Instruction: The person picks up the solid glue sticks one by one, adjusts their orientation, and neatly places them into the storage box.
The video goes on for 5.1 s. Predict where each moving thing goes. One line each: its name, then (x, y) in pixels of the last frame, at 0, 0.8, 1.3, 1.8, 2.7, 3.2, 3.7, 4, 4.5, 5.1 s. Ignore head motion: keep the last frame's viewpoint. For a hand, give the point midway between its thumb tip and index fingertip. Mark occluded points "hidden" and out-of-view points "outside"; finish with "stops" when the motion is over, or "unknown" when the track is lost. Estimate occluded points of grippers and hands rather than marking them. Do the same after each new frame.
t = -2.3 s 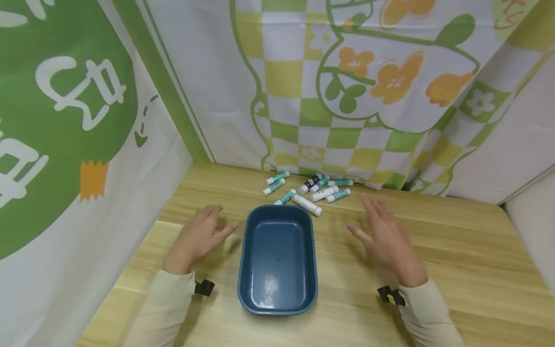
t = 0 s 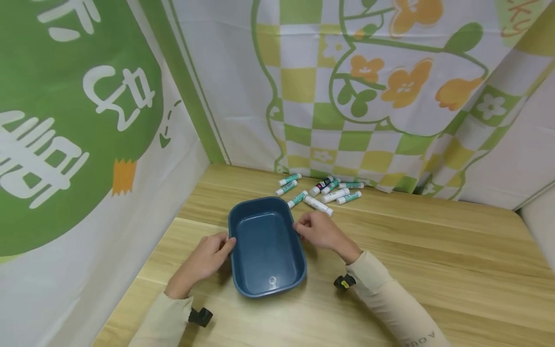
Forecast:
large white glue stick: (318, 205) (318, 205) (318, 206) (320, 204) (285, 193) (261, 213) (257, 216) stops
left hand: (226, 245) (234, 254) (234, 257) unknown
right hand: (288, 227) (318, 209) (319, 213) (321, 208) (288, 195) (265, 212) (262, 214) (264, 212) (261, 211) (286, 191)

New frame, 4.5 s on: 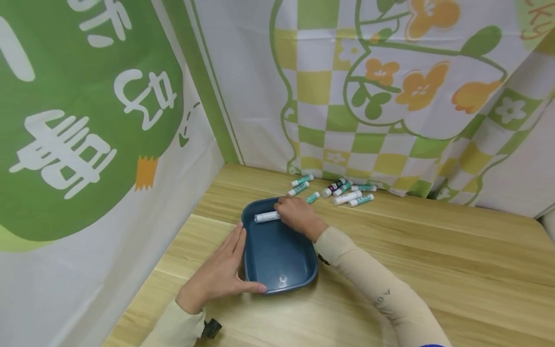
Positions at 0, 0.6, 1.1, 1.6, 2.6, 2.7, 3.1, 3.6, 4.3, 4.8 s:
green and white glue stick: (310, 200) (310, 200) (309, 201) (310, 201) (311, 187) (309, 187) (295, 196) (276, 219) (273, 225) (273, 222)
right hand: (273, 210) (298, 191) (307, 196) (308, 197) (311, 187) (310, 187) (298, 196) (280, 217) stops

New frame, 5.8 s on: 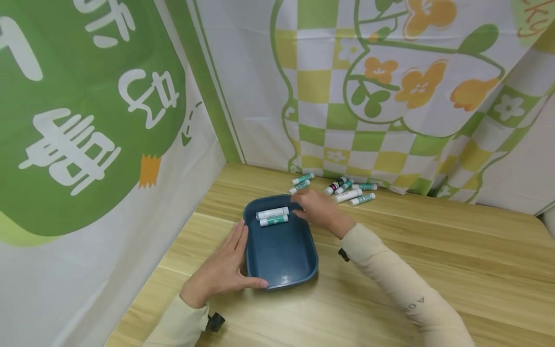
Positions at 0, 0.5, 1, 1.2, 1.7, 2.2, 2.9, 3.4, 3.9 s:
green and white glue stick: (363, 199) (363, 199) (363, 199) (363, 199) (363, 200) (362, 200) (361, 201) (354, 196) (330, 197)
right hand: (285, 207) (316, 199) (351, 194) (357, 195) (362, 199) (364, 201) (362, 201) (356, 197) (333, 198)

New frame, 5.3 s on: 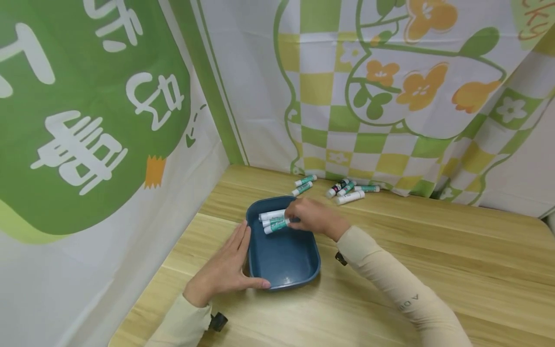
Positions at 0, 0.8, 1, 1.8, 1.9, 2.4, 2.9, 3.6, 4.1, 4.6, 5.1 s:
right hand: (280, 222) (283, 223) (282, 224) (281, 215) (285, 211) (323, 195) (347, 198) stops

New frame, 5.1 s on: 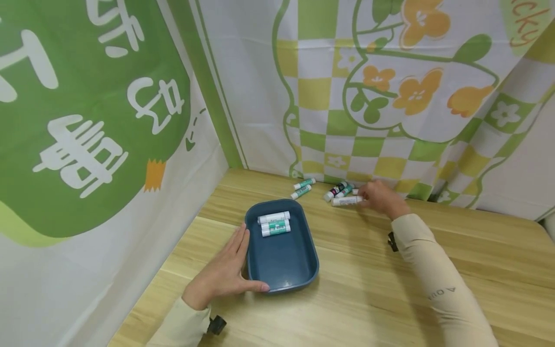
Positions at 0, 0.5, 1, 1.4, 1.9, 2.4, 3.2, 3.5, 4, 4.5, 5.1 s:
large white glue stick: (348, 200) (343, 197) (333, 195) (318, 196) (298, 207) (281, 229) (275, 236) stops
right hand: (349, 202) (347, 200) (335, 197) (322, 199) (303, 209) (285, 225) (280, 233) (282, 232) (284, 233) (280, 228) (296, 206)

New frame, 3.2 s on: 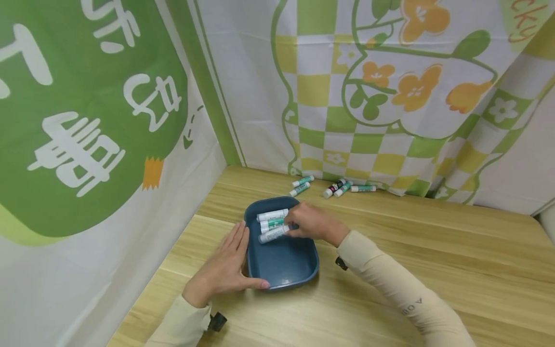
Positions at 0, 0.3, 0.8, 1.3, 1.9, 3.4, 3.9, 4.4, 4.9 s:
right hand: (279, 230) (281, 229) (283, 231) (279, 225) (296, 204) (303, 188) stops

